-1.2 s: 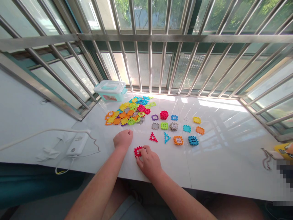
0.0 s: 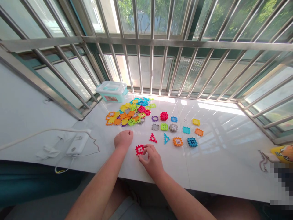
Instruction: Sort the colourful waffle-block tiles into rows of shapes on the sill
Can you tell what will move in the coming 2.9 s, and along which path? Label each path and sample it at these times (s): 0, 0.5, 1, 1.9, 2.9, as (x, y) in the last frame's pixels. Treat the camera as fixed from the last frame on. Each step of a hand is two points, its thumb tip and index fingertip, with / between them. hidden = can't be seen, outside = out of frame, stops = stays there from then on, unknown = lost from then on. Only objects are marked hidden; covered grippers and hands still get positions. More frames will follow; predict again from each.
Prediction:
right hand: (141, 156)/(144, 155) (138, 160)/(142, 161) stops

